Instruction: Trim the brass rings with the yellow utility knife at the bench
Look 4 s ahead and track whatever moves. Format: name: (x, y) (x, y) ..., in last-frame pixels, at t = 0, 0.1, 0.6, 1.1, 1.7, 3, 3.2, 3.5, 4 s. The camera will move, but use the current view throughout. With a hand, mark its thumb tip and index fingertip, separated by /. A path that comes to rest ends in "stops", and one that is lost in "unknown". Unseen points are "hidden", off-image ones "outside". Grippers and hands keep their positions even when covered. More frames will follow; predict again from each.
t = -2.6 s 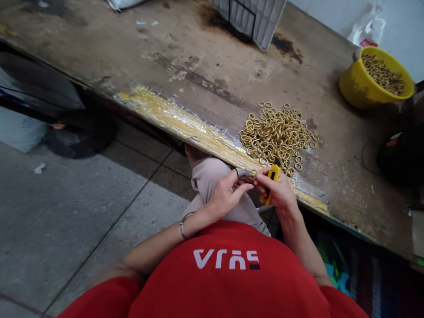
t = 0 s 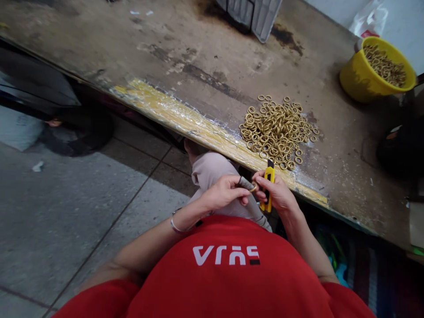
yellow utility knife: (269, 180) (272, 179) (257, 189) (296, 170) (288, 185) (283, 168) (289, 177) (276, 185) (265, 192)
brass ring: hidden hidden hidden hidden (263, 180) (248, 184) hidden hidden hidden
brass ring: hidden hidden hidden hidden hidden hidden (270, 173) (255, 186) (252, 181)
left hand: (252, 193)/(251, 195) (252, 188)/(249, 190) (249, 186)/(247, 191) (250, 190)/(248, 193) (258, 183)/(258, 182) (250, 190)/(239, 193) (252, 186)/(244, 189) (255, 186)/(251, 188) (252, 186)/(249, 189)
right hand: (256, 177)/(255, 181) (257, 179)/(256, 183) (261, 190)/(254, 185) (296, 170)/(293, 165) (270, 180)/(266, 179) (284, 170)/(282, 171) (276, 173)/(275, 179) (258, 185)/(259, 193) (260, 188)/(253, 188)

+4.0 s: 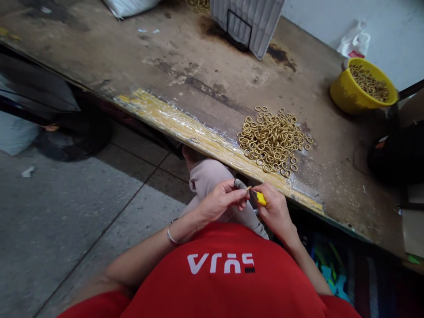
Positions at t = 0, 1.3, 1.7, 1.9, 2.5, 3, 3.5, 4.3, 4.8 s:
yellow utility knife: (261, 199) (275, 180) (260, 187) (263, 191) (266, 178) (263, 165) (260, 181) (268, 176) (270, 175)
brass ring: hidden (255, 177) (246, 189) (245, 186) (249, 206) hidden hidden hidden hidden
brass ring: hidden hidden hidden hidden hidden hidden (241, 181) (248, 204) hidden
left hand: (248, 193)/(246, 196) (243, 189)/(243, 186) (243, 194)/(242, 195) (245, 193)/(242, 194) (245, 207)/(241, 209) (241, 187)/(231, 190) (241, 186)/(241, 187) (246, 203)/(237, 210) (244, 191)/(234, 193)
right hand: (257, 195)/(250, 194) (260, 174)/(261, 180) (249, 182)/(253, 191) (251, 187)/(252, 196) (265, 180)/(261, 181) (257, 166)/(257, 170) (247, 176)/(244, 180) (271, 181)/(265, 178) (261, 173)/(261, 178)

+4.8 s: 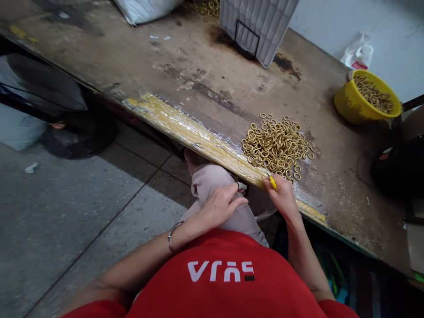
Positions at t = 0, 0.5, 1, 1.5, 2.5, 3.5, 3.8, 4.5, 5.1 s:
yellow utility knife: (273, 182) (269, 196) (262, 204) (257, 195) (270, 198) (278, 178) (279, 186) (266, 198) (282, 193)
brass ring: hidden hidden hidden hidden hidden hidden (260, 189) (247, 197) (252, 211)
left hand: (247, 199)/(237, 200) (249, 196)/(244, 202) (251, 203)/(246, 205) (247, 209)/(242, 217) (252, 200)/(248, 204) (246, 204)/(240, 203) (246, 200)/(237, 204) (246, 204)/(244, 206) (249, 215)/(244, 221)
right hand: (264, 180)/(264, 185) (251, 197)/(249, 200) (254, 199)/(250, 200) (266, 194)/(260, 191) (255, 196)/(254, 202) (280, 180)/(278, 178) (264, 183)/(268, 191) (252, 194)/(253, 204) (279, 192)/(274, 190)

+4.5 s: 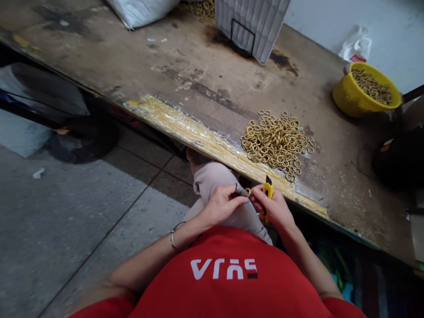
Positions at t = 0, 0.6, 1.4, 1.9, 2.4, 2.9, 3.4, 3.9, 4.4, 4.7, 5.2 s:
yellow utility knife: (267, 193) (282, 188) (285, 190) (262, 191) (255, 197) (257, 198) (291, 181) (270, 193) (260, 198) (253, 199) (261, 164)
brass ring: (248, 193) (253, 205) hidden hidden hidden hidden hidden hidden hidden hidden hidden
brass ring: hidden hidden (269, 189) (250, 194) (250, 189) (251, 191) (243, 196) hidden hidden hidden hidden
brass ring: hidden hidden hidden hidden hidden hidden hidden (253, 195) (246, 190) (248, 189) (244, 193)
left hand: (247, 199)/(245, 201) (250, 209)/(245, 215) (247, 192)/(250, 188) (245, 198)/(243, 201) (246, 197)/(247, 198) (248, 198)/(246, 202) (241, 198)/(230, 202) (252, 196)/(250, 199) (247, 196)/(243, 196) (248, 197)/(244, 199) (244, 197)/(236, 201)
right hand: (253, 189)/(254, 199) (279, 187)/(275, 186) (275, 184)/(275, 190) (250, 186)/(253, 194) (256, 198)/(251, 197) (258, 197)/(253, 197) (291, 180)/(290, 179) (257, 193)/(259, 200) (255, 194)/(249, 194) (254, 196)/(249, 195) (264, 166)/(259, 160)

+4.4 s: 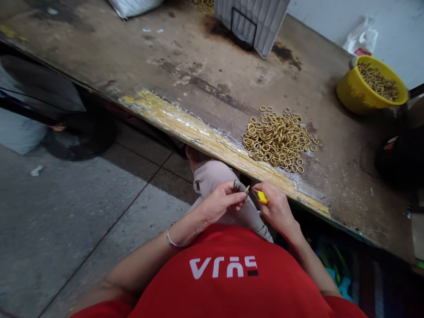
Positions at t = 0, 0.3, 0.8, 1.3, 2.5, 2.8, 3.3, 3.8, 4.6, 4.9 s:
yellow utility knife: (262, 197) (254, 198) (263, 162) (272, 158) (255, 186) (284, 168) (267, 182) (263, 189) (268, 189) (263, 194)
joined brass rings: hidden hidden hidden (257, 159) (249, 179) (245, 186) (244, 183) (244, 185) stops
left hand: (249, 196)/(244, 196) (249, 197)/(246, 199) (245, 197)/(238, 201) (244, 180)/(237, 182) (244, 185)/(239, 190) (241, 189)/(237, 195) (241, 193)/(240, 186) (244, 188)/(238, 190) (244, 193)/(243, 192) (245, 193)/(241, 195)
right hand: (257, 193)/(251, 193) (255, 195)/(250, 194) (265, 164)/(261, 159) (261, 157)/(259, 159) (259, 184)/(250, 178) (278, 169)/(273, 172) (249, 182)/(246, 182) (246, 190)/(243, 188) (249, 187)/(249, 188) (251, 189)/(245, 186)

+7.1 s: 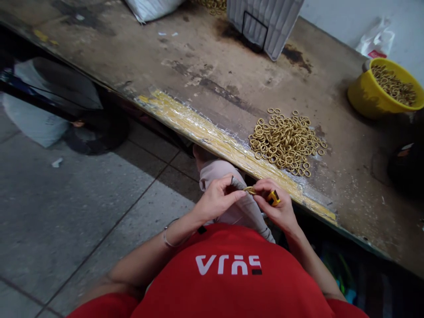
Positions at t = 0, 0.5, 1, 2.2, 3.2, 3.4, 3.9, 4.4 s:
yellow utility knife: (274, 198) (272, 198) (260, 198) (270, 176) (263, 155) (259, 145) (255, 147) (266, 160)
brass ring: hidden hidden hidden (250, 179) (253, 194) (252, 193) hidden hidden
left hand: (246, 193)/(243, 193) (252, 196)/(251, 199) (252, 196)/(249, 200) (251, 183)/(248, 188) (250, 199)/(246, 203) (251, 201)/(247, 200) (253, 202)/(248, 203) (243, 166)/(240, 167)
right hand: (256, 197)/(254, 193) (258, 194)/(253, 191) (260, 195)/(253, 192) (255, 176)/(254, 182) (268, 157)/(263, 151) (262, 147)/(261, 147) (256, 148)/(257, 147) (253, 160)/(253, 163)

